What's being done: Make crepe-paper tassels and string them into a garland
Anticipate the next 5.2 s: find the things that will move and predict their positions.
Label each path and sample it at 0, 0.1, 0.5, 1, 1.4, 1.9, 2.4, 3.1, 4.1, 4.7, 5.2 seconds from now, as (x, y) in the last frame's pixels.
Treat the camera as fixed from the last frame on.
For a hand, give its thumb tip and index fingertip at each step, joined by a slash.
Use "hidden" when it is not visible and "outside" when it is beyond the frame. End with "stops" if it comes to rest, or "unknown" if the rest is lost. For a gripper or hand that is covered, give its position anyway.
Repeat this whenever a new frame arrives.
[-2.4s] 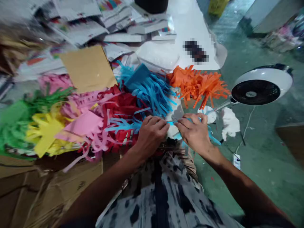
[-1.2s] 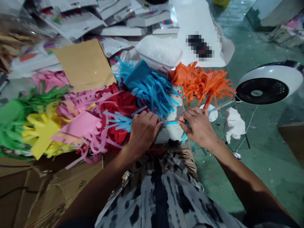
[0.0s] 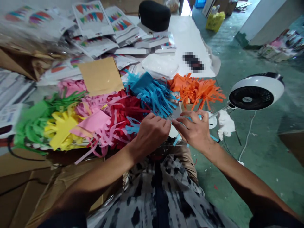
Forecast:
blue crepe-paper tassel: (171, 120) (172, 120) (174, 132) (159, 131) (156, 139) (157, 137) (155, 142) (156, 138) (156, 154) (153, 164) (158, 157)
left hand: (168, 125)/(166, 128) (172, 127)/(170, 129) (177, 133)/(177, 141) (160, 112)/(159, 113) (163, 122)/(161, 122) (159, 113)/(157, 115) (157, 110)/(157, 109) (159, 111)/(158, 112) (168, 126)/(168, 128) (174, 131)/(174, 132) (171, 135)/(170, 137)
right hand: (177, 123)/(172, 123) (179, 123)/(174, 124) (182, 127)/(174, 125) (164, 124)/(159, 117) (174, 126)/(170, 118) (160, 101)/(160, 103) (164, 72)/(166, 73) (163, 104)/(163, 107) (168, 123)/(168, 125) (174, 125)/(175, 128) (183, 121)/(184, 125)

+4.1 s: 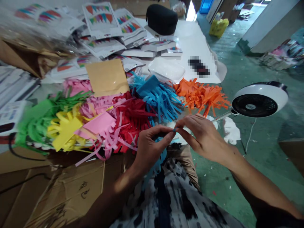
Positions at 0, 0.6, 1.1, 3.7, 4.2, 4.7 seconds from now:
blue crepe-paper tassel: (159, 158) (156, 169) (161, 161) (197, 85) stops
left hand: (177, 133)/(176, 134) (182, 138)/(182, 139) (179, 142)/(177, 144) unknown
right hand: (177, 130)/(177, 131) (182, 132)/(183, 135) (192, 128)/(193, 132) unknown

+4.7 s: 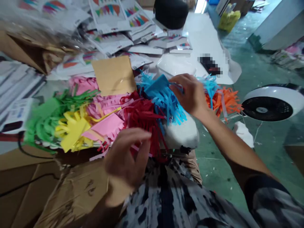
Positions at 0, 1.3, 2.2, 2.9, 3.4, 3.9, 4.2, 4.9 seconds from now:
blue fringed crepe-paper piece: (160, 91) (164, 78) (184, 104) (196, 148) (200, 152) (196, 144) (195, 144) (187, 139)
right hand: (175, 85)/(171, 81) (168, 51)/(161, 52) (214, 104)/(203, 107) (243, 176)/(231, 160) (225, 153)/(226, 144) (204, 138)/(208, 135) (193, 132)/(195, 130) (198, 157)/(194, 148)

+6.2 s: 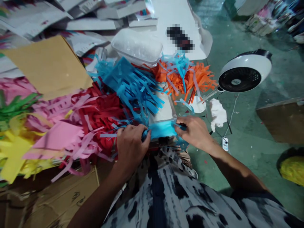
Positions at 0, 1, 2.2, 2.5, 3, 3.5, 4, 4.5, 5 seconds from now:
blue fringed crepe-paper piece: (161, 129) (166, 128) (165, 126) (163, 124) (162, 122) (167, 123) (165, 123) (164, 121) (161, 120)
left hand: (149, 130)/(147, 131) (151, 143)/(162, 139) (157, 134)/(158, 133) (153, 127)/(149, 129) (153, 124)/(148, 128) (157, 131)/(163, 122) (156, 131)/(157, 126) (160, 126)/(159, 127) (152, 122)/(147, 124)
right hand: (178, 127)/(178, 128) (178, 140)/(169, 137) (176, 129)/(175, 129) (177, 122)/(177, 123) (174, 125)/(169, 120) (174, 129)/(170, 124) (175, 126)/(170, 125) (172, 121)/(169, 122) (170, 117)/(173, 117)

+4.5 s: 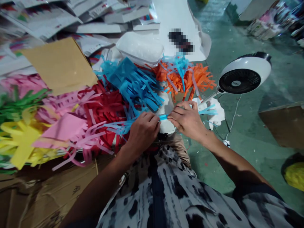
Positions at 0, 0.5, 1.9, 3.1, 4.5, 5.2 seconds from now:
blue fringed crepe-paper piece: (163, 117) (161, 117) (163, 116) (162, 135) (119, 169) (128, 170)
left hand: (159, 122)/(158, 123) (152, 118)/(147, 120) (158, 117)/(155, 118) (162, 144)/(161, 138) (118, 157)/(119, 156) (142, 148)/(141, 148)
right hand: (171, 118)/(168, 119) (170, 114)/(172, 114) (171, 114)/(171, 115) (167, 138)/(162, 132) (128, 158)/(119, 146) (136, 145)/(135, 149)

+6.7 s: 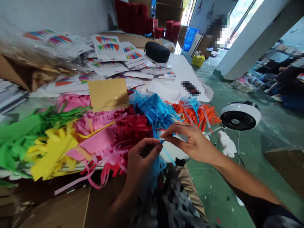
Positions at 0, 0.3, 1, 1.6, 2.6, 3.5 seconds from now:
blue fringed crepe-paper piece: (156, 166) (157, 172) (160, 174) (163, 177) (165, 171) (209, 84)
left hand: (163, 145)/(159, 144) (164, 148)/(161, 147) (167, 153)/(165, 152) (170, 155)/(168, 159) (178, 156)/(175, 151) (170, 141)/(170, 134)
right hand: (165, 139)/(162, 140) (170, 143)/(167, 143) (174, 149)/(171, 149) (175, 154)/(173, 155) (181, 150)/(182, 153) (230, 89)/(224, 82)

